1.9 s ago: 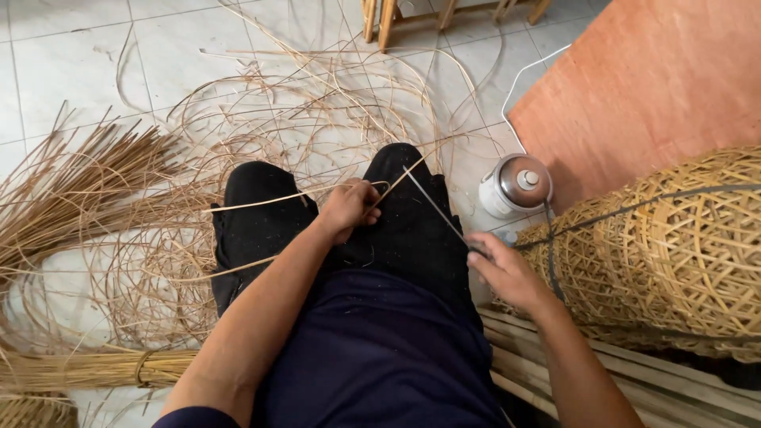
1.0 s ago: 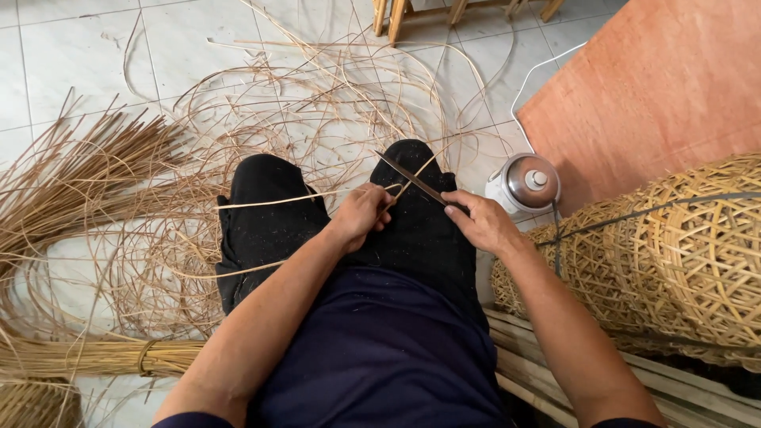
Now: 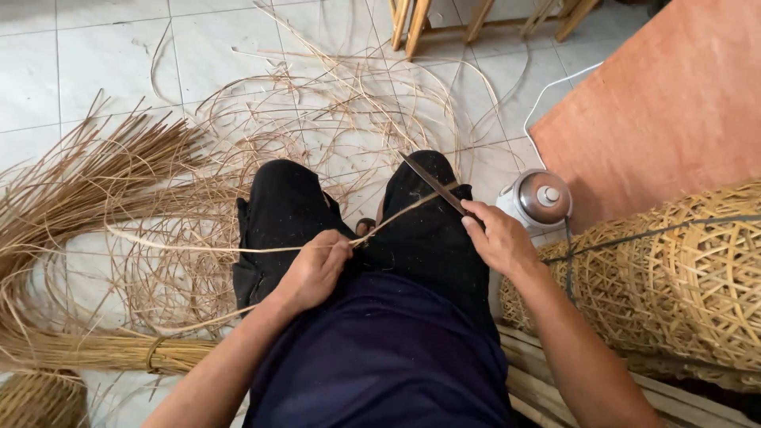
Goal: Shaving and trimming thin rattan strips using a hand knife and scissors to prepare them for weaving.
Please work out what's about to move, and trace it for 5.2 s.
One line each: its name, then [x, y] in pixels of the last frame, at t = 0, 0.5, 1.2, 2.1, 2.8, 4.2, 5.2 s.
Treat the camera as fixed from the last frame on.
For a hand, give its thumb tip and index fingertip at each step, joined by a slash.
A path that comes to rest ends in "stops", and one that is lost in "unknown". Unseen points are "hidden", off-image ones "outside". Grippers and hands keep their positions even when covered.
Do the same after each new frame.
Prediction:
dark-handled knife: [442, 191] [443, 185] [477, 156] [431, 286] stops
thin rattan strip: [352, 243] [396, 204] [309, 239] [357, 220] [345, 218] [368, 220] [362, 206]
left hand: [347, 245]/[354, 259] [395, 202]/[397, 219] [298, 243]/[309, 254] [341, 222]/[344, 211] [318, 192]/[330, 201] [336, 177]/[364, 191] [281, 160]/[303, 184]
right hand: [470, 218]/[461, 200] [467, 206]/[460, 193] [489, 195]/[488, 178] [376, 216]/[361, 231] [380, 218]/[361, 226] [386, 221]/[384, 227] [443, 198]/[434, 207]

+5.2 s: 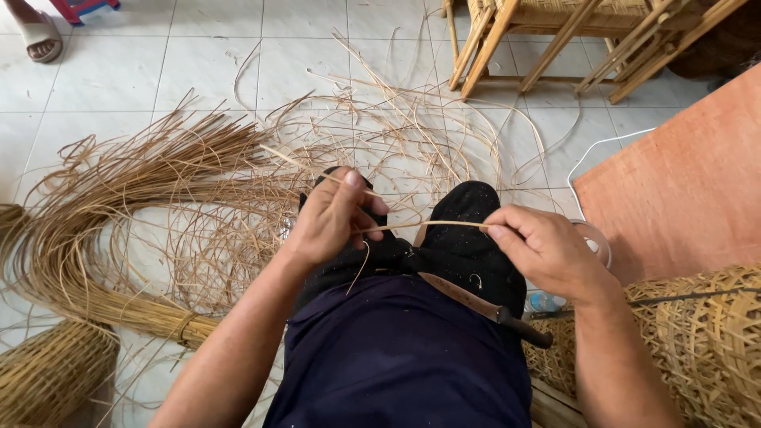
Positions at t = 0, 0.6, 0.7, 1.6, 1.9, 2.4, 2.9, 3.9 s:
thin rattan strip: [416, 224] [429, 226] [412, 231] [411, 237] [422, 242] [432, 217] [435, 217] [436, 246]
left hand: [353, 170]/[365, 196] [424, 203]/[423, 219] [406, 189]/[414, 211] [362, 187]/[372, 199] [426, 205]/[419, 211] [413, 215]/[416, 221] [434, 235]/[423, 213] [426, 222]/[423, 236]
right hand: [494, 228]/[483, 235] [437, 230]/[423, 245] [431, 233]/[418, 246] [461, 244]/[452, 260] [431, 249]/[426, 243] [474, 230]/[448, 229] [461, 235]/[431, 225] [474, 239]/[452, 255]

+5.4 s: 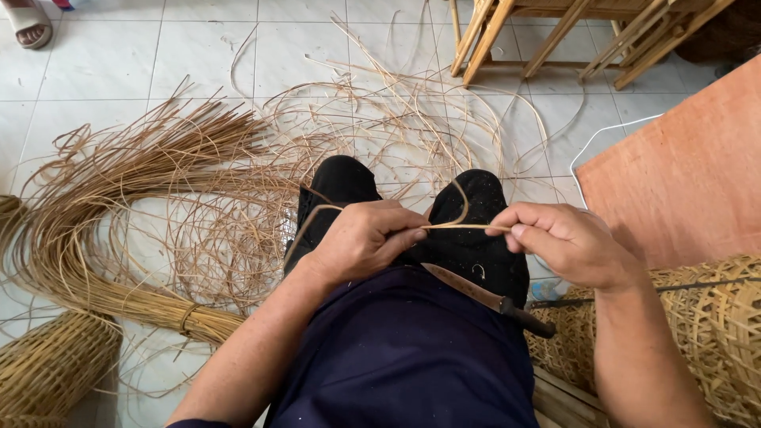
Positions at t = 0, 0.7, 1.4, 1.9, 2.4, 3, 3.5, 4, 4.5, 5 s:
thin rattan strip: [454, 226] [463, 192] [451, 193] [505, 179] [485, 187] [459, 208] [442, 220] [469, 210] [461, 194] [448, 221]
left hand: [418, 236]/[423, 227] [419, 191]/[421, 184] [413, 177]/[393, 183] [461, 186]/[436, 197] [471, 197]/[472, 173] [443, 182]/[450, 199] [424, 175]/[412, 190] [451, 204]/[448, 205] [472, 202]/[470, 213] [431, 199]/[429, 212]
right hand: [517, 237]/[492, 234] [530, 210]/[512, 203] [525, 199]/[504, 199] [594, 180]/[574, 177] [517, 198]/[505, 205] [480, 211]/[467, 220] [486, 229]/[477, 212] [503, 218]/[477, 222] [479, 224]/[454, 221] [483, 233]/[458, 232]

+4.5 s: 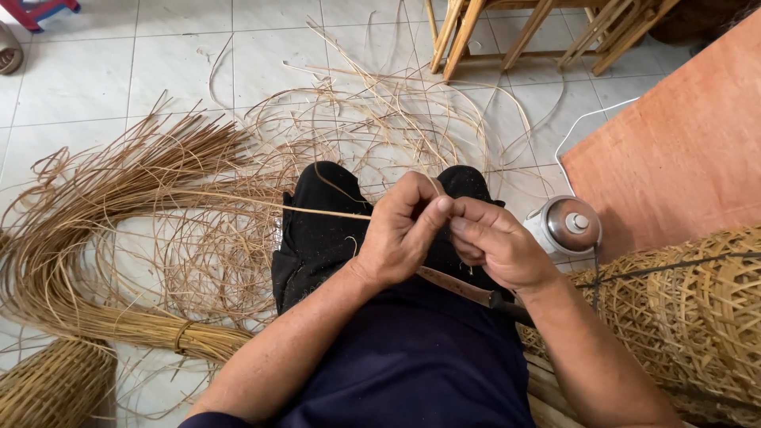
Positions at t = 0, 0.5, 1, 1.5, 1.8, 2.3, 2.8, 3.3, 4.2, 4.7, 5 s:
thin rattan strip: [438, 193] [427, 221] [427, 241] [442, 228] [451, 226] [435, 221] [440, 212] [430, 236] [412, 252] [428, 231] [423, 239]
left hand: [447, 200]/[447, 211] [407, 200]/[407, 213] [425, 210]/[408, 214] [421, 223]/[408, 224] [434, 229]/[428, 238] [417, 224]/[409, 236] [455, 224]/[434, 228] [428, 223]/[414, 237] [397, 241]/[379, 248] [424, 230]/[405, 235] [407, 244]/[402, 243]
right hand: [458, 221]/[435, 220] [463, 229]/[439, 231] [441, 249]/[428, 237] [494, 207]/[488, 221] [482, 212]/[475, 223] [479, 222]/[466, 226] [452, 238]/[447, 241] [440, 243]/[434, 241] [440, 249]/[435, 252] [428, 245]/[425, 243] [446, 235]/[444, 246]

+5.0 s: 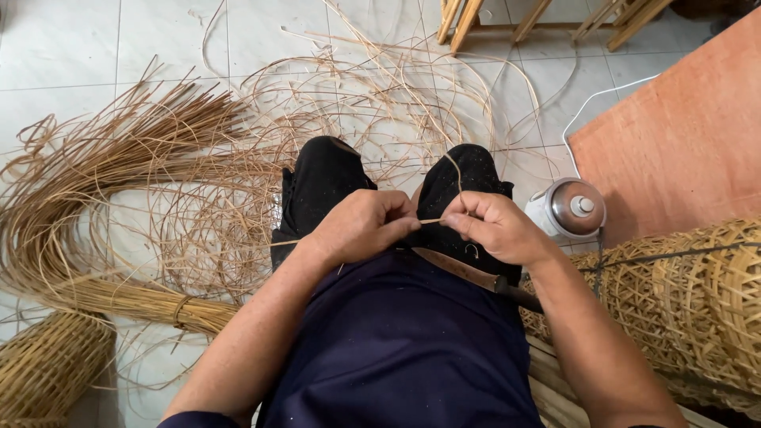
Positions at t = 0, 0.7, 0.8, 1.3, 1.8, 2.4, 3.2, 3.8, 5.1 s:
dark-handled knife: [479, 278] [486, 273] [486, 268] [492, 202] [478, 219] [460, 234] [457, 240] [473, 272] [473, 272]
thin rattan strip: [428, 221] [446, 185] [455, 182] [462, 199] [454, 190] [433, 192] [371, 159] [429, 204] [429, 236]
left hand: [413, 226]/[406, 225] [434, 190]/[438, 196] [443, 185]/[445, 190] [455, 200]/[446, 203] [446, 193]/[442, 201] [427, 201]/[425, 208] [377, 164]/[376, 167] [415, 213]/[412, 220] [421, 244]/[421, 247]
right hand: [452, 218]/[450, 229] [505, 305]/[506, 275] [507, 302]/[504, 275] [516, 236]/[506, 220] [503, 261]/[491, 240] [483, 270]/[470, 248] [487, 282]/[477, 258] [441, 203]/[436, 195] [437, 228]/[431, 228]

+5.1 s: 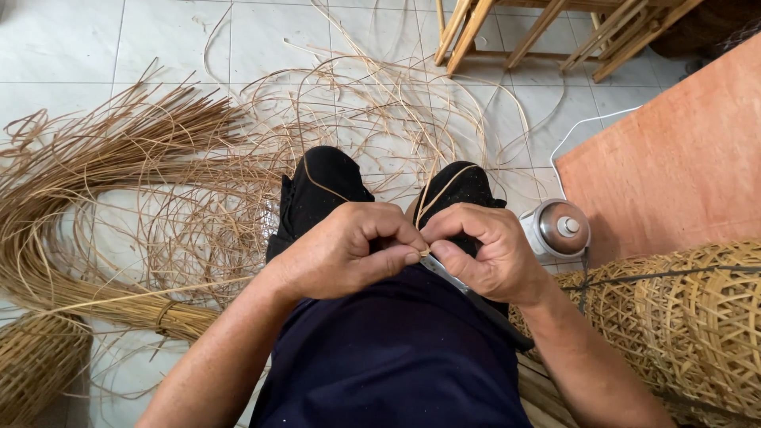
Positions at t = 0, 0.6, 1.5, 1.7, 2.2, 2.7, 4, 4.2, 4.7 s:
thin rattan strip: [424, 251] [424, 257] [416, 275] [413, 264] [377, 249] [363, 241] [416, 220] [423, 220] [416, 228]
left hand: [417, 259]/[416, 262] [417, 261]/[413, 264] [410, 280]/[405, 284] [397, 271]/[395, 275] [359, 264]/[359, 270] [350, 250]/[349, 261] [411, 223]/[406, 213] [411, 222]/[415, 213] [427, 239]/[414, 221]
right hand: [433, 243]/[426, 243] [431, 249]/[421, 253] [421, 262]/[434, 279] [435, 255]/[446, 275] [486, 202]/[488, 222] [604, 112]/[618, 80] [438, 222]/[417, 227] [444, 224]/[423, 228] [432, 234]/[416, 235]

